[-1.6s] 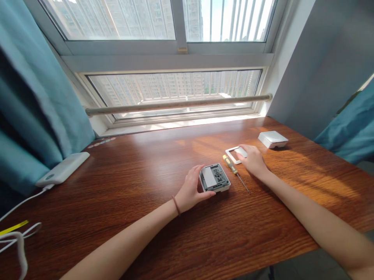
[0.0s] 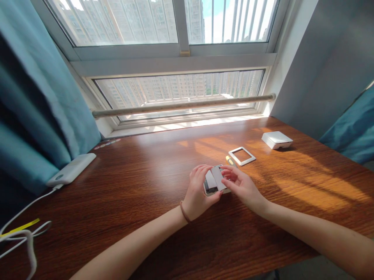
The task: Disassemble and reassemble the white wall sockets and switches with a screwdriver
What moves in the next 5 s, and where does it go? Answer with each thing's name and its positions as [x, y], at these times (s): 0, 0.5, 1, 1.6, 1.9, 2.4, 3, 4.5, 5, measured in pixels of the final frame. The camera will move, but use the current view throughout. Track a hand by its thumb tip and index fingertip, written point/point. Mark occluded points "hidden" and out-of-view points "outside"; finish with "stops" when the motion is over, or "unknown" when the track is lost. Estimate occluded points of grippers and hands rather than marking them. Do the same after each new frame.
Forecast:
left hand: [220, 190]/[215, 169] [223, 187]/[216, 168] [222, 186]/[216, 168] [220, 184]/[209, 162] [220, 185]/[211, 163] [220, 185]/[216, 168] [221, 188]/[218, 169] [217, 190]/[218, 175] [217, 193]/[213, 168]
right hand: [222, 183]/[221, 169] [224, 175]/[222, 167] [223, 176]/[220, 166] [222, 176]/[219, 166] [221, 177]/[218, 167] [248, 150]/[247, 150] [249, 153]/[249, 153] [225, 173]/[221, 158] [250, 151]/[251, 154]

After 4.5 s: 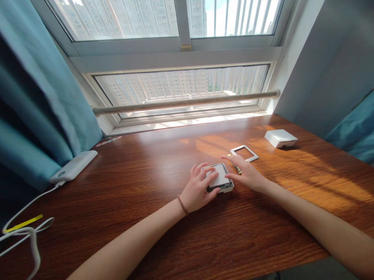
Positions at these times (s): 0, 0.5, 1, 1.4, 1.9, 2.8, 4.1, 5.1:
white square switch frame: [244, 154] [244, 154] [244, 149] [222, 167] [217, 175] [218, 177] [217, 177] hidden
left hand: [218, 190]/[220, 174] [219, 192]/[214, 167] [215, 185]/[208, 162] [217, 187]/[206, 160] [215, 189]/[208, 162] [211, 194]/[208, 164] stops
right hand: [227, 172]/[223, 157] [252, 150]/[254, 152] [252, 149]/[251, 151] [233, 163]/[231, 162] [229, 171]/[228, 171] [227, 173]/[224, 169] [227, 174]/[222, 164] [225, 196]/[220, 161]

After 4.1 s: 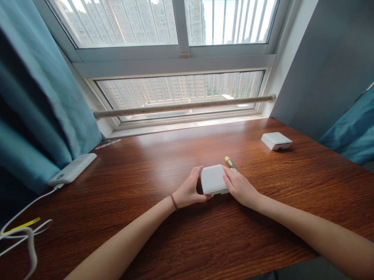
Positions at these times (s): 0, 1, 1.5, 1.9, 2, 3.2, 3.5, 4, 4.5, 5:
white wall switch box: [214, 181] [215, 180] [215, 181] [214, 180] [214, 180] [300, 157] [299, 156] stops
left hand: [210, 198]/[207, 167] [211, 196]/[206, 167] [211, 199]/[204, 164] [210, 198]/[202, 163] [210, 198]/[202, 162] [208, 188]/[203, 164] [207, 187]/[203, 163] [208, 187]/[204, 163] [210, 190]/[206, 166] [211, 195]/[210, 170]
right hand: [225, 176]/[220, 166] [223, 197]/[218, 163] [224, 198]/[217, 163] [224, 196]/[218, 161] [224, 196]/[218, 160] [308, 168]/[305, 146] [308, 167]/[302, 146] [308, 166]/[299, 145] [320, 152]/[317, 140] [230, 168]/[236, 169]

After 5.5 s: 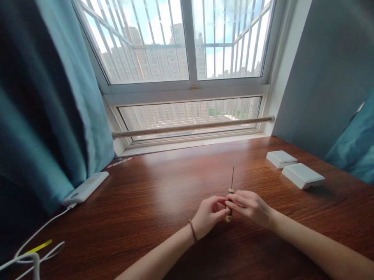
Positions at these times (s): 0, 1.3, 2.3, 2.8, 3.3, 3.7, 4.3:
yellow-green handled screwdriver: [230, 201] [272, 168] [269, 167] [279, 175] stops
left hand: [232, 212]/[231, 206] [229, 209]/[228, 200] [228, 210]/[227, 199] [221, 222]/[225, 192] [228, 218]/[232, 211] stops
right hand: [233, 207]/[226, 205] [278, 175]/[278, 177] [266, 173]/[268, 170] [219, 228]/[202, 204] [213, 228]/[200, 214] stops

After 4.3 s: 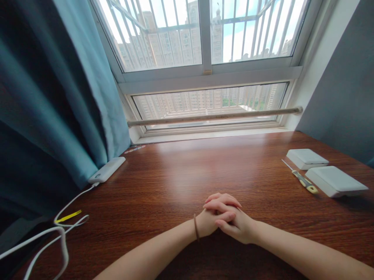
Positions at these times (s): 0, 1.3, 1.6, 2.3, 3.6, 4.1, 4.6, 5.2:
yellow-green handled screwdriver: [303, 180] [303, 180] [303, 180] [303, 180] [303, 180] [292, 170] [294, 173] [243, 215]

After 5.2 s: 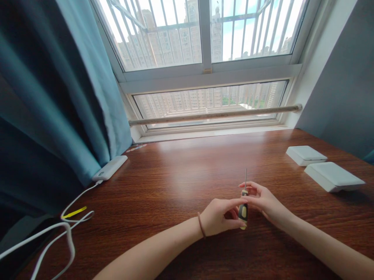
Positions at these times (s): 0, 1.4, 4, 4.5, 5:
white wall switch box: [334, 177] [334, 177] [341, 176] [329, 167] [243, 182]
yellow-green handled screwdriver: [244, 204] [268, 183] [288, 195] stops
left hand: [246, 230]/[248, 204] [246, 228]/[247, 228] [345, 183]/[333, 172] [351, 181]/[322, 163] [238, 202]/[231, 178]
right hand: [241, 198]/[240, 188] [268, 184]/[263, 176] unknown

